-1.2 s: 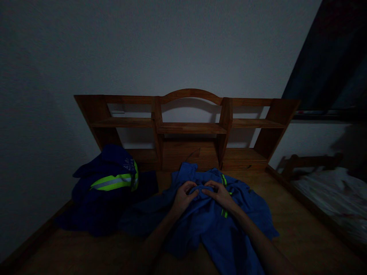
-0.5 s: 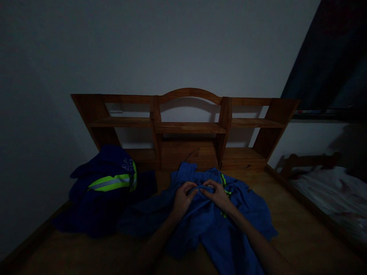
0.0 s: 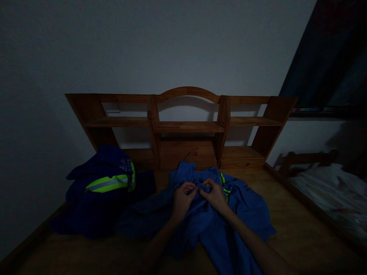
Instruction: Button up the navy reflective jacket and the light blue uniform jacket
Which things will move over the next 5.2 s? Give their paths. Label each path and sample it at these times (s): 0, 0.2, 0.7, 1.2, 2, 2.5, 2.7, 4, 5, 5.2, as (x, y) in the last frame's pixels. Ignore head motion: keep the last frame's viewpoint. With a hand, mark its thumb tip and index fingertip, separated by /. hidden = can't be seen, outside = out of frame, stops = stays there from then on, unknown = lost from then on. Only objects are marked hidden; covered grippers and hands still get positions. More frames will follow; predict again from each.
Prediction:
left hand: (197, 188)/(195, 187) (198, 189)/(196, 188) (196, 189)/(194, 186) (197, 190)/(195, 187) (202, 196)/(199, 192) (196, 188)/(195, 188) stops
right hand: (201, 188)/(202, 187) (201, 189)/(203, 188) (202, 188)/(200, 182) (202, 192)/(199, 188) (219, 180)/(218, 179) (201, 193)/(198, 186) (201, 190)/(201, 188) (201, 190)/(200, 184) stops

